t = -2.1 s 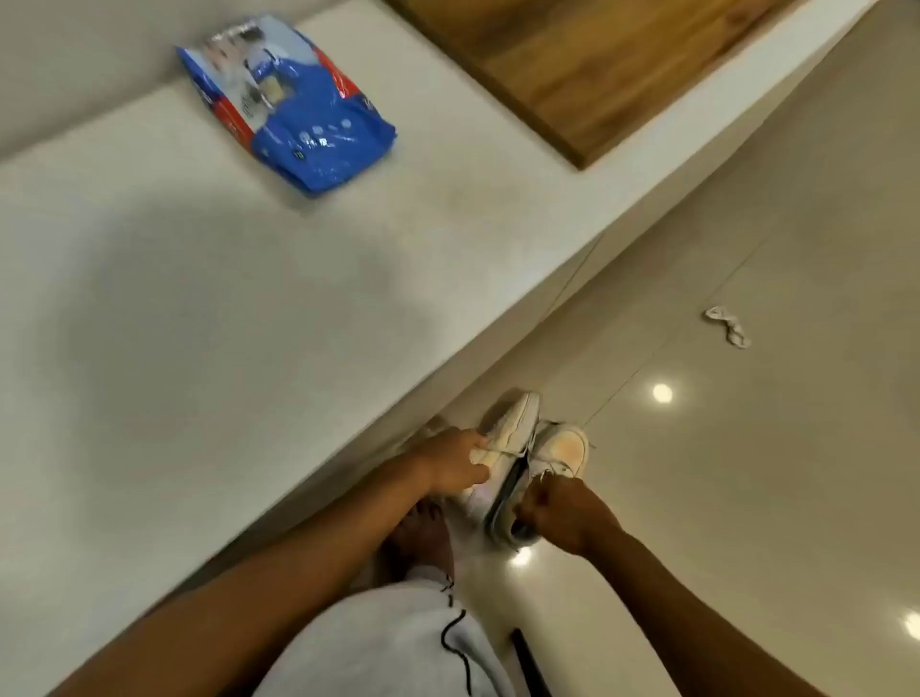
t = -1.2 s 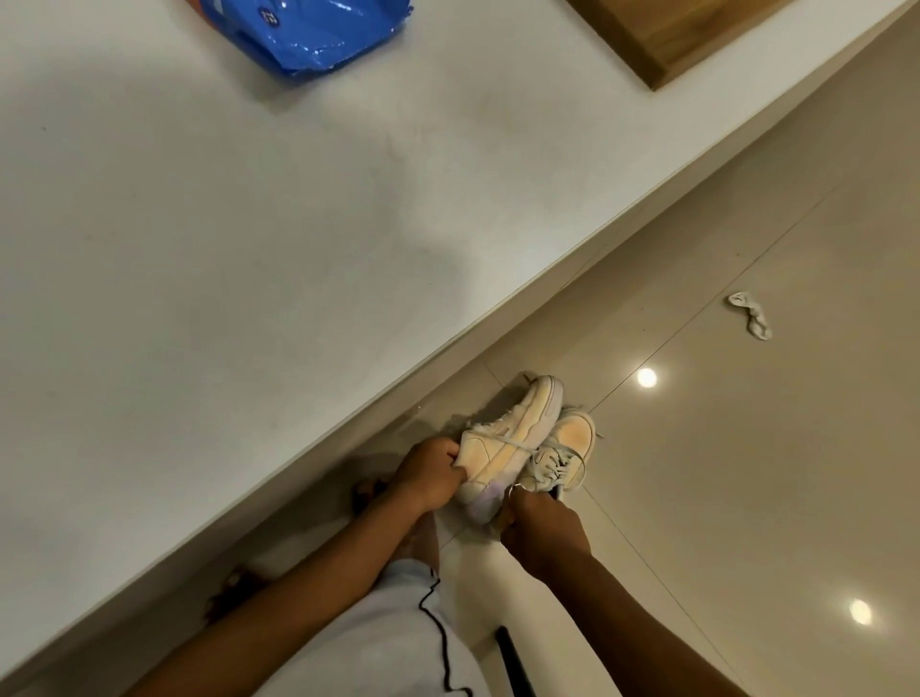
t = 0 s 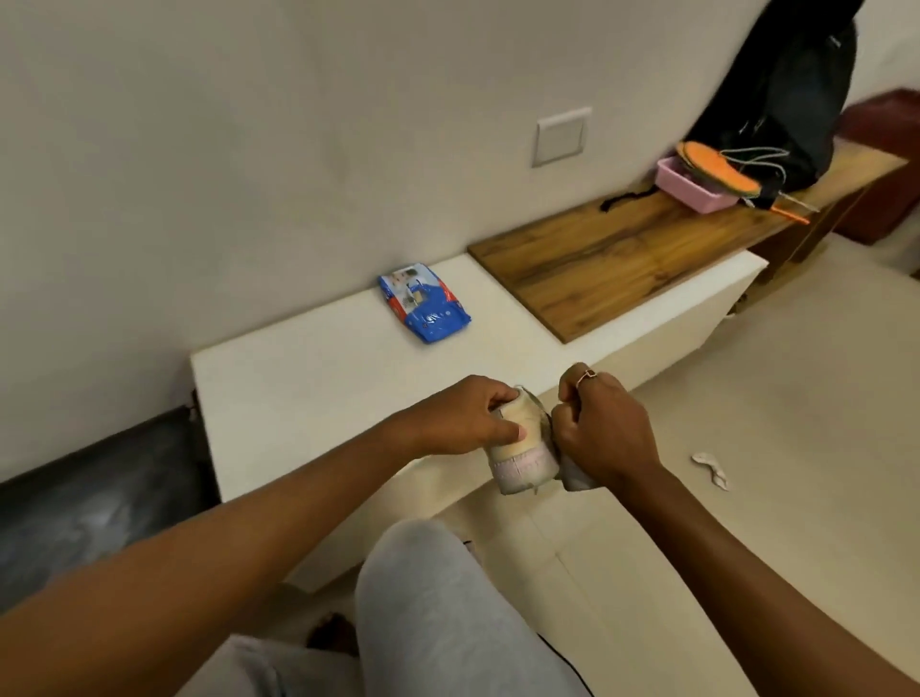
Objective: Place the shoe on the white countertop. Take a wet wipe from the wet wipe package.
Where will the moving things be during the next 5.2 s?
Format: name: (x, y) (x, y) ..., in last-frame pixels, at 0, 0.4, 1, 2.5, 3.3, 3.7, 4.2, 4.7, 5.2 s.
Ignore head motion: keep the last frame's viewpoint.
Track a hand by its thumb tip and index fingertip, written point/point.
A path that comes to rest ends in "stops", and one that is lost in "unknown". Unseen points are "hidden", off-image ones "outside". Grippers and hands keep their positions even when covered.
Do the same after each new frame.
beige lace-up sneaker: (523, 446) (346, 408) (173, 477) (232, 427) (232, 419) stops
beige lace-up sneaker: (574, 466) (415, 420) (227, 471) (284, 405) (288, 381) stops
left hand: (522, 431)/(525, 398) (327, 396)/(342, 364) (150, 488)/(162, 440) (271, 459)/(252, 430) (304, 385)/(320, 382) (323, 404)/(328, 399) (325, 411)/(326, 400) (323, 408)/(329, 401) (319, 399)/(327, 397)
right hand: (563, 405)/(564, 403) (397, 343)/(398, 342) (212, 424)/(189, 429) (287, 446)/(303, 441) (404, 312)/(403, 296) (414, 303)/(412, 291) (403, 291)/(404, 291) (413, 279)/(415, 284) (419, 282)/(421, 274)

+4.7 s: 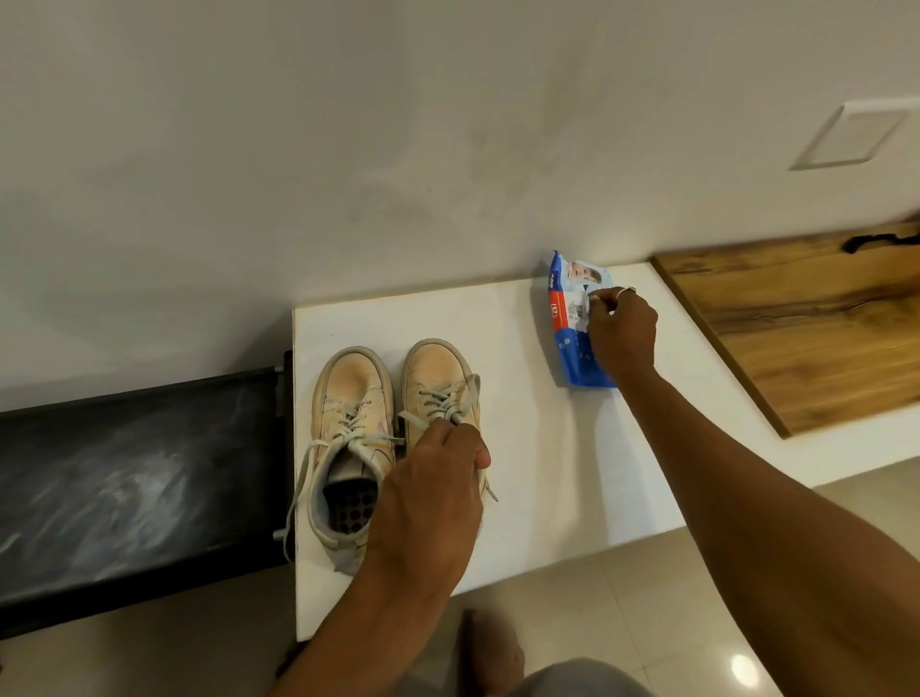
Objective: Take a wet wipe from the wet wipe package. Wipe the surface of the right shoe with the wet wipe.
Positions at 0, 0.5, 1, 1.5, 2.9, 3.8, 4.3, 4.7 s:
beige lace-up sneaker: (441, 414) (440, 415) (439, 418) (439, 442) (437, 436) (450, 440) stops
small white wet wipe: (591, 299) (605, 303) (550, 308) (459, 355) (424, 370) (457, 359) (447, 377) (452, 359)
left hand: (469, 464)/(483, 461) (468, 452)/(483, 455) (464, 453)/(479, 454) (440, 449)/(418, 412) (434, 441)/(432, 415) (445, 449)/(450, 419) (443, 459)/(450, 429) (444, 447)/(448, 415)
right hand: (599, 293)/(595, 298) (611, 300)/(613, 289) (567, 301)/(560, 305) (473, 346)/(463, 347) (422, 367)/(427, 362) (464, 351)/(457, 344) (462, 380)/(447, 370) (457, 361)/(456, 352)

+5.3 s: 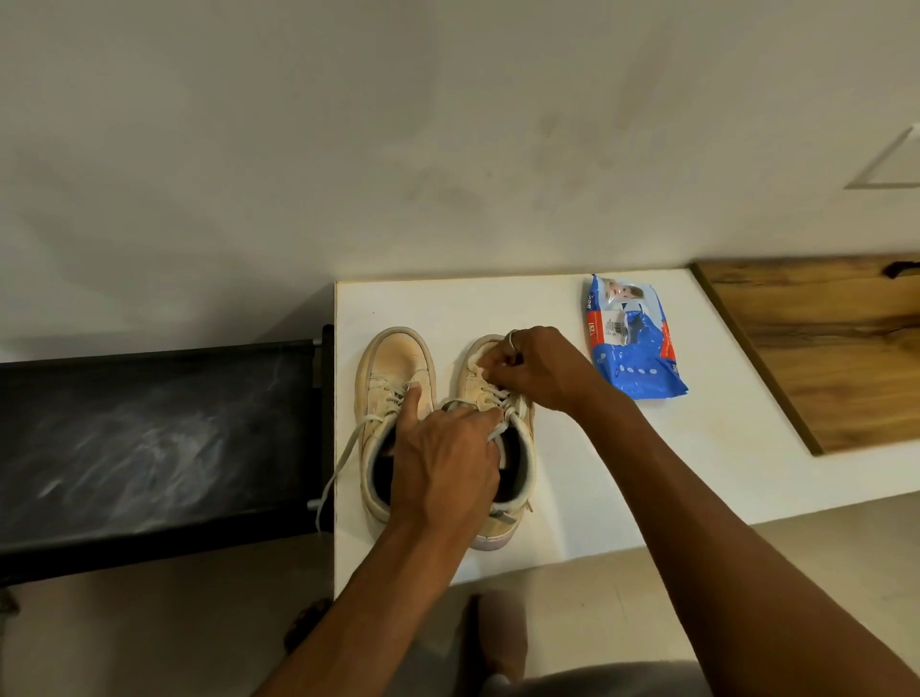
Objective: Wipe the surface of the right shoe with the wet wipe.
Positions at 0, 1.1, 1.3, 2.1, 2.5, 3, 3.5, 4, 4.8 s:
small white wet wipe: (482, 371) (471, 363) (498, 351) (498, 347) (498, 347) (481, 349) (488, 352) (492, 354) (478, 352)
right hand: (489, 370)/(485, 366) (487, 361)/(496, 366) (499, 356)/(504, 354) (503, 347)/(507, 345) (502, 343)/(505, 342) (490, 354)/(490, 352) (496, 351)/(497, 346) (497, 356)/(498, 348) (490, 353)/(488, 348)

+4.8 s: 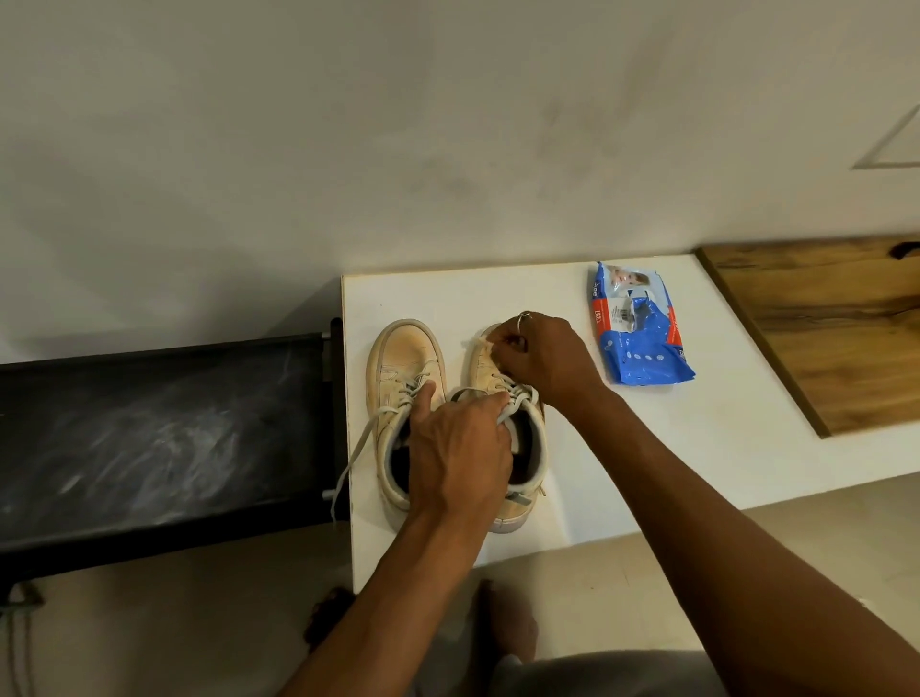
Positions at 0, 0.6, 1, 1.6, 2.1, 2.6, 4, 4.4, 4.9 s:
small white wet wipe: (486, 342) (503, 360) (503, 359) (483, 352) (496, 361) (513, 339) (500, 360) (488, 349) (489, 351)
right hand: (498, 343)/(495, 338) (507, 354)/(507, 352) (507, 352)/(507, 350) (498, 349)/(493, 345) (503, 357)/(503, 354) (519, 329)/(521, 328) (505, 356)/(510, 351) (499, 351)/(500, 352) (499, 350)/(498, 339)

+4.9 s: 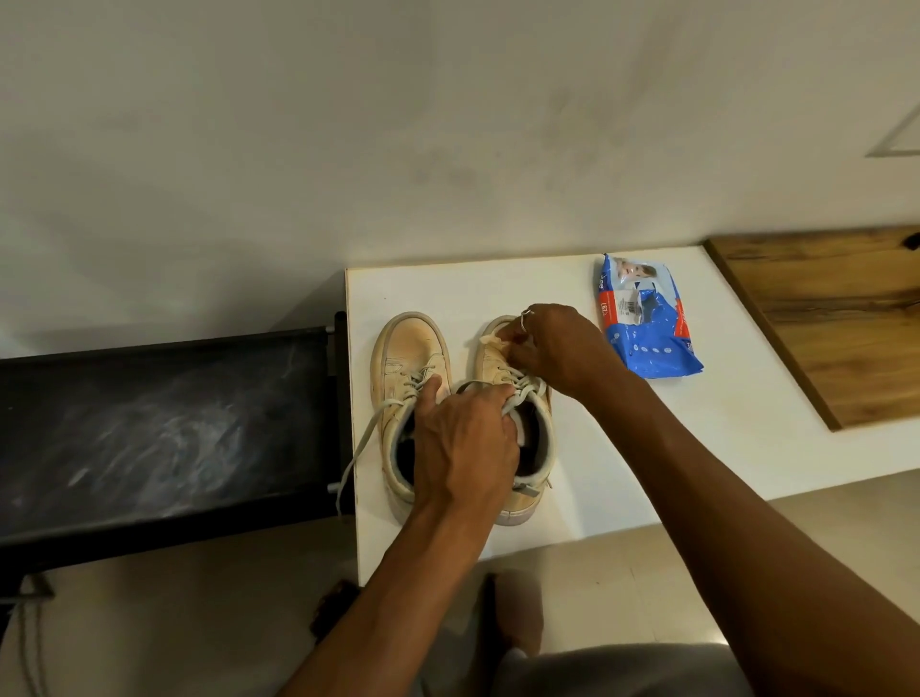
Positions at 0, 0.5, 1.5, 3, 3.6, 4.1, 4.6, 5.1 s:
small white wet wipe: (494, 343) (502, 326) (497, 326) (504, 337) (539, 375) (523, 381) (520, 385) (505, 410)
left hand: (505, 405)/(504, 379) (506, 403)/(505, 378) (508, 406)/(500, 381) (509, 407)/(501, 382) (480, 398)/(479, 375) (473, 403)/(494, 405) (471, 401)/(491, 405) (469, 407)/(487, 413)
right hand: (505, 343)/(503, 332) (508, 324)/(511, 318) (507, 315)/(506, 311) (508, 334)/(516, 328) (545, 372)/(542, 368) (532, 380)/(529, 374) (525, 382)/(523, 380) (522, 405)/(513, 401)

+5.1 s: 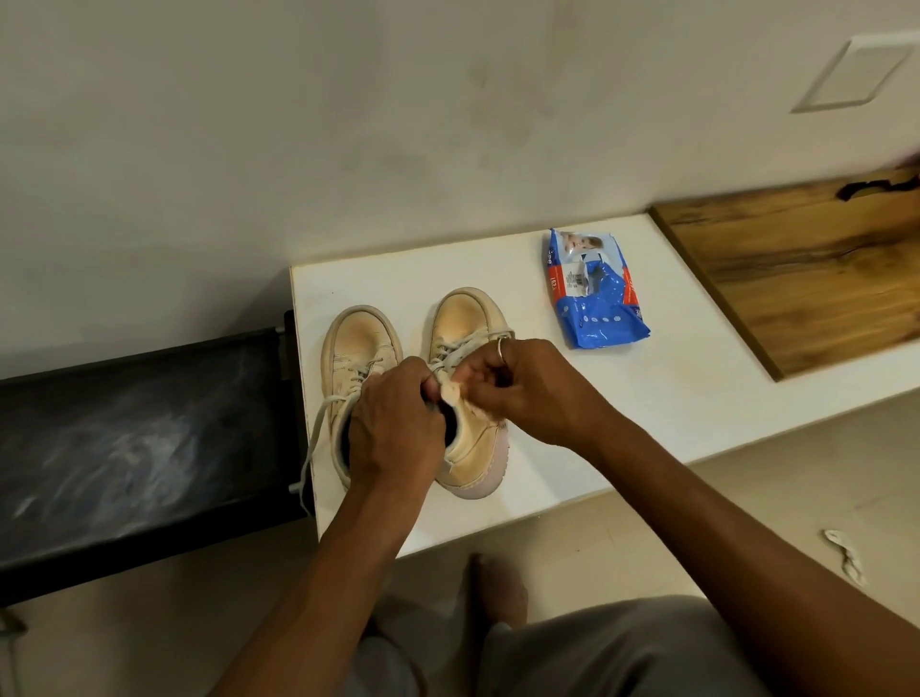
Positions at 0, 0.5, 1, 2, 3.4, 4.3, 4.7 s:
small white wet wipe: (450, 391) (468, 389) (462, 390) (465, 411) (457, 378) (468, 400) (475, 421)
right hand: (467, 384)/(456, 381) (477, 394)/(463, 380) (465, 392)/(457, 381) (469, 411)/(463, 405) (467, 362)/(447, 361) (477, 388)/(457, 386) (481, 411)/(465, 406)

